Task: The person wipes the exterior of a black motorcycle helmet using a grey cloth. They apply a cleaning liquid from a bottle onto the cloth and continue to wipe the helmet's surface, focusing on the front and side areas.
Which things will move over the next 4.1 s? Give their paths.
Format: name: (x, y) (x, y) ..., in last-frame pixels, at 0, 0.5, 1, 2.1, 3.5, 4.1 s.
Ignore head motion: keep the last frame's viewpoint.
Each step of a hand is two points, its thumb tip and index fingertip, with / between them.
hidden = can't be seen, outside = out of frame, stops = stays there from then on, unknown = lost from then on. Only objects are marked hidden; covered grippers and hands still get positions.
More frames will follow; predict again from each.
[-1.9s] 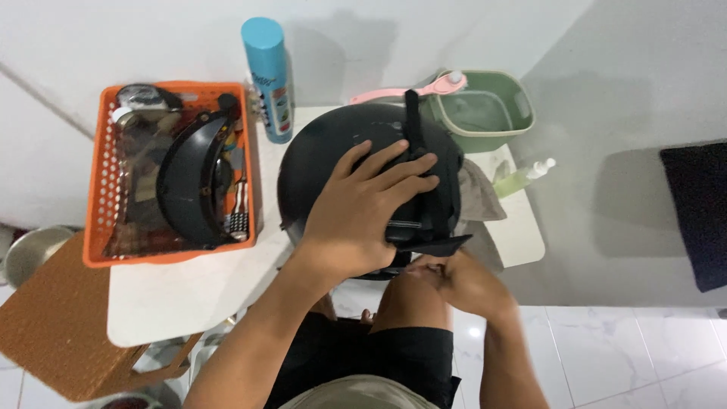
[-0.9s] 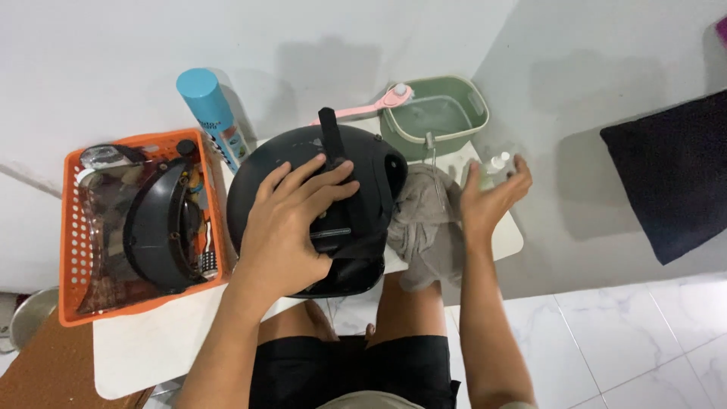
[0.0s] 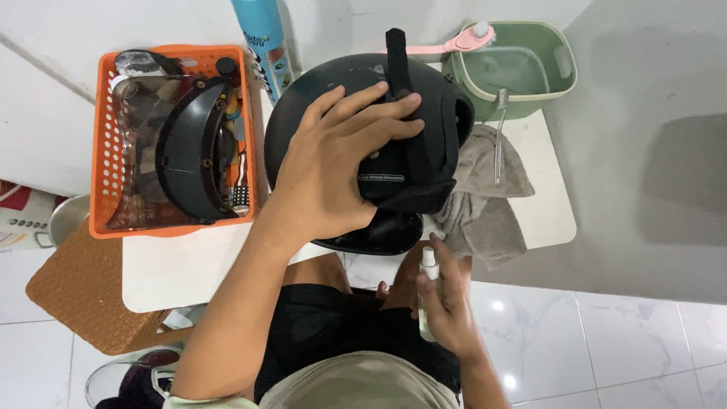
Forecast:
small yellow-green spray bottle: (428, 295) (417, 276) (423, 272) (578, 141) (549, 141) (549, 141)
clear toothbrush: (500, 137) (500, 137) (500, 137) (500, 137) (446, 233) (451, 226)
left hand: (373, 196)/(417, 131) (376, 183)/(429, 127) (384, 176)/(430, 122) (391, 176)/(426, 110) (390, 200)/(431, 133) (396, 200)/(430, 134)
right hand: (422, 280)/(436, 242) (407, 272)/(415, 238) (416, 269)/(422, 241) (563, 129)/(588, 118) (450, 238)/(442, 243) (452, 244)/(439, 238)

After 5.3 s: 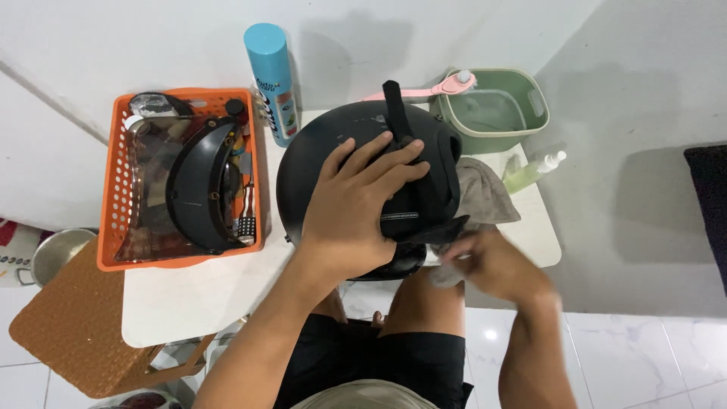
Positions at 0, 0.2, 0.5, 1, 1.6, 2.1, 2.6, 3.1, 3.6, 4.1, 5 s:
clear toothbrush: (450, 257) (428, 262) (429, 263) (441, 262) (444, 259) (447, 257) (454, 260) (459, 240) (470, 239) hidden hidden
right hand: (464, 262)/(445, 266) (437, 264)/(424, 266) (439, 269)/(424, 274) (443, 272)/(429, 271) (413, 280)/(409, 289) (470, 267)/(449, 268) (466, 255)/(452, 264) (461, 242)/(451, 247) (463, 242)/(458, 248) (453, 225)/(454, 231) (455, 225)/(454, 231)

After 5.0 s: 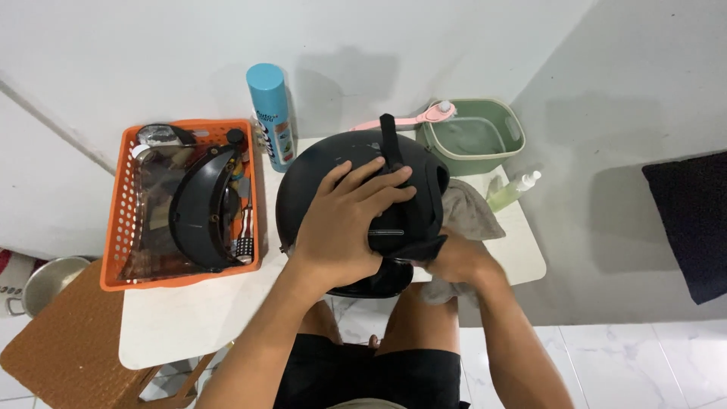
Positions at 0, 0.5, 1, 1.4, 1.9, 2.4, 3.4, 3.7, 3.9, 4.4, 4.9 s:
clear toothbrush: hidden hidden hidden hidden (437, 296) (427, 277) (411, 285) (405, 292) (437, 277) (440, 267) (441, 286)
right hand: (443, 243)/(443, 248) (457, 268)/(443, 278) (438, 260)/(440, 270) (440, 265)/(443, 273) (450, 303)/(436, 301) (437, 287)/(420, 283) (410, 292)/(401, 289) (434, 303)/(403, 294) (451, 297)/(420, 288) (440, 276)/(426, 277) (444, 289)/(430, 284)

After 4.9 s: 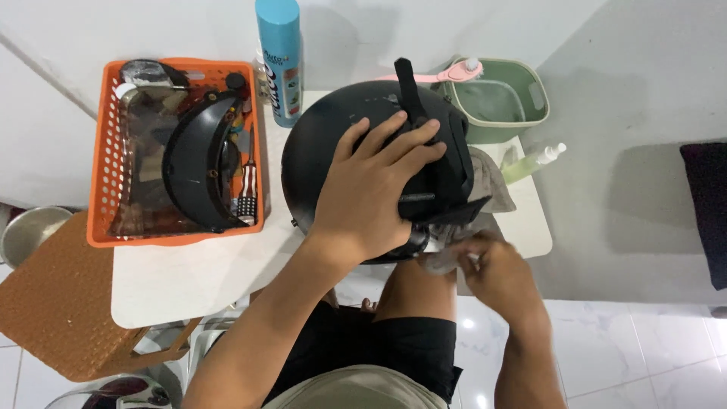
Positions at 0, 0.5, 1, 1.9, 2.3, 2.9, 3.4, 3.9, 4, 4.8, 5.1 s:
black motorcycle helmet: (377, 172) (392, 172) (391, 172) (393, 170) (393, 171) (395, 173) (391, 172) (386, 175) (387, 174) (389, 174) (395, 173)
clear toothbrush: (452, 257) (449, 236) (449, 236) (459, 254) (473, 247) (466, 249) (461, 231) (459, 227) (439, 254) (466, 239) (430, 262)
left hand: (402, 208)/(440, 151) (502, 186)/(461, 105) (511, 159)/(466, 140) (491, 139)/(480, 147) (495, 139)/(479, 150) (496, 144)/(480, 149) (489, 147)/(469, 144) (489, 151)/(461, 144) (491, 152)/(467, 149) (491, 150)/(470, 145) (493, 150)/(478, 147)
right hand: (456, 260)/(441, 254) (466, 251)/(453, 240) (466, 252)/(452, 240) (452, 257)/(448, 260) (461, 246)/(457, 254) (462, 251)/(459, 248) (470, 245)/(461, 244) (469, 255)/(456, 248) (465, 258)/(451, 253) (473, 257)/(460, 249) (440, 268)/(424, 262)

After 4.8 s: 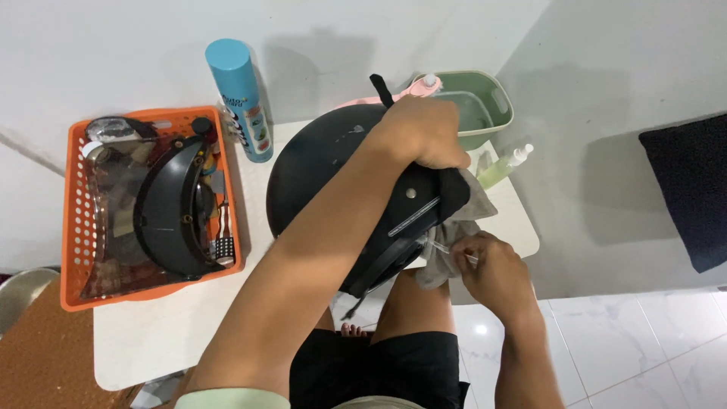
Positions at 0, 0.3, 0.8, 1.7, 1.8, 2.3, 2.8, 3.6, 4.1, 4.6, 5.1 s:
clear toothbrush: (449, 250) (415, 279) (439, 256) (439, 236) (440, 244) (440, 235) (439, 235) (437, 234) (424, 266) (429, 267) (422, 263)
right hand: (458, 268)/(445, 261) (426, 283)/(409, 279) (445, 264)/(434, 264) (439, 242)/(432, 234) (452, 251)/(444, 243) (451, 240)/(444, 236) (434, 238)/(430, 234) (451, 239)/(440, 237) (448, 277)/(435, 270) (443, 269)/(435, 265) (443, 264)/(429, 261)

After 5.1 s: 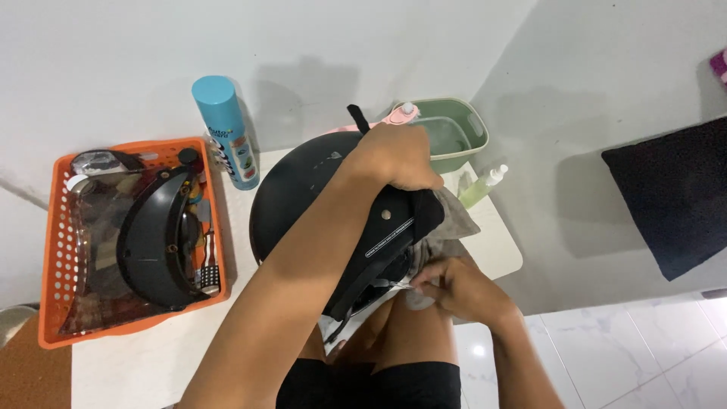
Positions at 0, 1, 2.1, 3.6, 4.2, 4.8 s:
clear toothbrush: (406, 285) (416, 252) (404, 272) hidden (440, 265) hidden
left hand: (430, 186)/(409, 183) (428, 185)/(408, 182) (425, 178)/(412, 173) (422, 174)/(401, 168) (416, 171)/(392, 167) (422, 173)/(404, 168)
right hand: (425, 285)/(413, 283) (417, 255)/(410, 255) (423, 272)/(413, 272) (410, 262)/(413, 248) (438, 268)/(431, 257) (377, 274)/(385, 260)

